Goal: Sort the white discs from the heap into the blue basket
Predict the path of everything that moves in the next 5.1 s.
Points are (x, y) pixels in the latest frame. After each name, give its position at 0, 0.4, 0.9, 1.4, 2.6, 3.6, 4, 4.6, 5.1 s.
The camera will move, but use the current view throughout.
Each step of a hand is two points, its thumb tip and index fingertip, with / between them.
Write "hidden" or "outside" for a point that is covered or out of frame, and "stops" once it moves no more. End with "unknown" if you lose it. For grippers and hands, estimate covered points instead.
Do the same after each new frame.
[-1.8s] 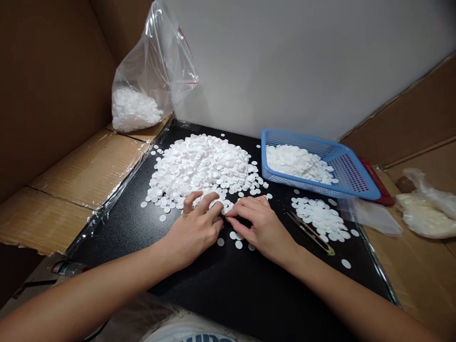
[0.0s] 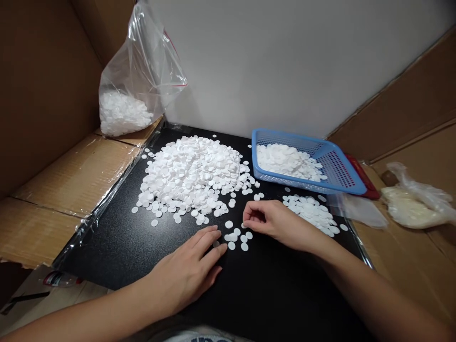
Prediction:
left hand: (215, 264)/(228, 249) (223, 272)/(228, 261) (202, 221)/(202, 221) (201, 219)/(202, 226) (204, 237)/(209, 241) (202, 228)/(199, 228) (201, 221)/(199, 227) (197, 216)/(200, 221) (202, 219)/(199, 224)
right hand: (244, 222)/(246, 225) (231, 232)/(229, 239) (222, 221)/(219, 226) (228, 226)/(226, 233) (225, 232)/(223, 238) (229, 230)/(226, 233) (223, 217)/(226, 225) (229, 217)/(229, 223) (233, 216)/(235, 222)

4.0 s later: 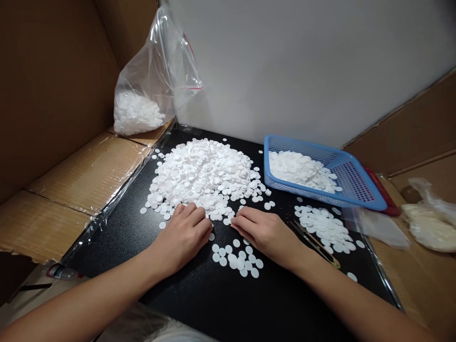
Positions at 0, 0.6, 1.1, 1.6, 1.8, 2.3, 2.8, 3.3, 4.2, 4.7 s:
metal thread snips: (316, 244) (316, 244) (316, 244) (316, 244) (316, 244) (316, 244) (317, 238) (318, 231) (289, 242) (289, 242)
small white disc: hidden hidden hidden hidden (222, 234) (233, 221) (233, 217) (272, 223) (281, 240) (281, 241)
left hand: (210, 226)/(207, 232) (207, 221)/(209, 225) (212, 223)/(208, 228) (207, 219)/(214, 223) (215, 242)/(227, 240) (231, 228)/(232, 220) (239, 216)/(227, 222) (283, 226)/(276, 218) (297, 241)/(284, 243) (296, 242)/(284, 246)
right hand: (234, 223)/(235, 232) (240, 223)/(239, 230) (244, 223)/(246, 229) (235, 226)/(238, 232) (231, 222)/(227, 222) (233, 220)/(238, 222) (277, 220)/(280, 227) (307, 229)/(312, 235) (299, 247)/(279, 224) (300, 248)/(279, 226)

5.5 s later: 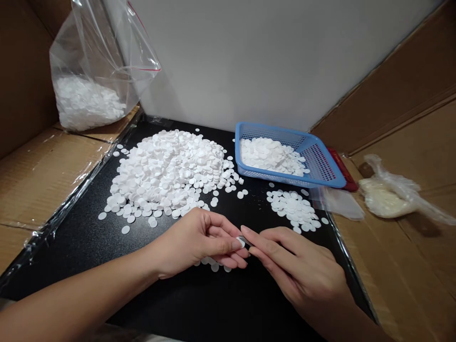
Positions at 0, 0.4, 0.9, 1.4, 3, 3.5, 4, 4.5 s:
metal thread snips: (247, 242) (261, 246) (280, 251) (270, 260) (325, 209) (313, 213) (238, 245) (235, 247)
small white disc: hidden hidden hidden hidden hidden (199, 240) (222, 243) (224, 247)
left hand: (254, 242)/(247, 246) (251, 247)/(245, 247) (246, 247)/(248, 248) (246, 254)/(248, 257) (187, 244)/(182, 240) (210, 242)/(198, 238) (232, 248)/(227, 242) (235, 251)/(230, 248)
right hand: (260, 245)/(240, 228) (263, 239)/(244, 226) (257, 248)/(256, 233) (249, 249)/(253, 264) (305, 201)/(310, 191) (294, 205)/(292, 186) (247, 249)/(228, 227) (243, 252)/(225, 232)

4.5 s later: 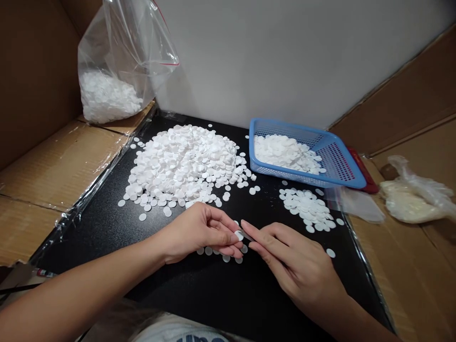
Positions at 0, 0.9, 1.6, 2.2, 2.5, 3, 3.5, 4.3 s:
metal thread snips: (249, 237) (245, 243) (274, 212) (276, 207) (276, 207) (290, 216) stops
small white disc: (239, 236) (237, 244) (230, 235) (199, 243) (193, 241) hidden hidden hidden
left hand: (250, 239)/(244, 237) (246, 250)/(243, 245) (237, 236)/(234, 235) (199, 241)/(196, 247) (195, 232)/(197, 236) (228, 286)/(236, 233) (213, 220)/(217, 223) (211, 207)/(211, 211)
right hand: (257, 242)/(239, 222) (254, 247)/(236, 230) (272, 215)/(266, 201) (270, 215)/(272, 227) (280, 205)/(279, 215) (245, 209)/(237, 209) (227, 208)/(223, 205) (234, 205)/(231, 208)

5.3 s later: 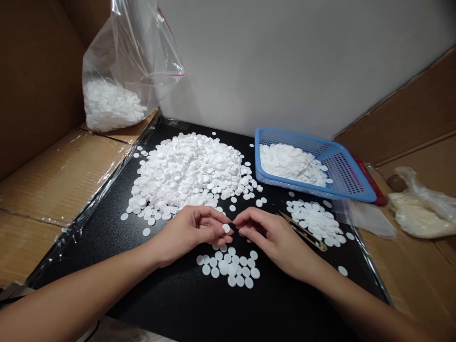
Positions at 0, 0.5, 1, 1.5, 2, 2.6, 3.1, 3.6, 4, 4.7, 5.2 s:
small white disc: (227, 228) (226, 229) (229, 239) (240, 250) hidden hidden hidden hidden hidden hidden hidden
left hand: (233, 229)/(230, 225) (233, 234)/(228, 227) (230, 237)/(236, 230) (237, 251)/(243, 239) (249, 302)/(256, 246) (249, 340)/(274, 292) (232, 321)/(250, 281) (208, 221)/(205, 222) (202, 230)/(202, 235) (205, 227)/(207, 230) (212, 229)/(213, 230)
right hand: (240, 226)/(235, 230) (255, 234)/(244, 212) (244, 252)/(247, 208) (252, 258)/(239, 250) (315, 206)/(310, 212) (283, 251)/(261, 224) (234, 211)/(228, 212) (224, 224)/(227, 228) (229, 222)/(225, 229) (219, 227)/(219, 234) (233, 219)/(228, 223)

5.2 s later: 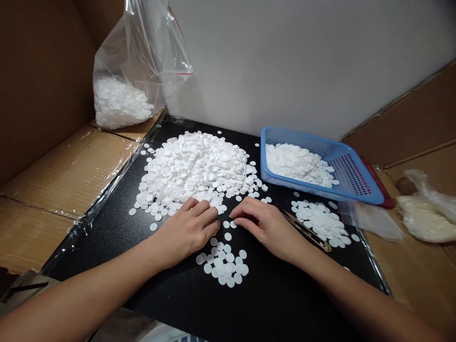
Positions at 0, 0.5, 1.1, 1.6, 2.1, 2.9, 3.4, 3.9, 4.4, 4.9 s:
left hand: (216, 225)/(217, 226) (217, 225)/(215, 223) (201, 228)/(201, 234) (201, 231)/(208, 234) (203, 219)/(207, 218) (207, 226)/(206, 229) (198, 218)/(201, 221) (199, 218)/(201, 222) (201, 219)/(204, 225) (203, 221)/(205, 225)
right hand: (237, 216)/(232, 220) (235, 212)/(229, 211) (230, 211)/(229, 216) (237, 222)/(239, 228) (224, 223)/(222, 225) (223, 215)/(217, 221) (232, 219)/(237, 225) (224, 220)/(226, 228) (240, 218)/(237, 226) (223, 218)/(223, 222)

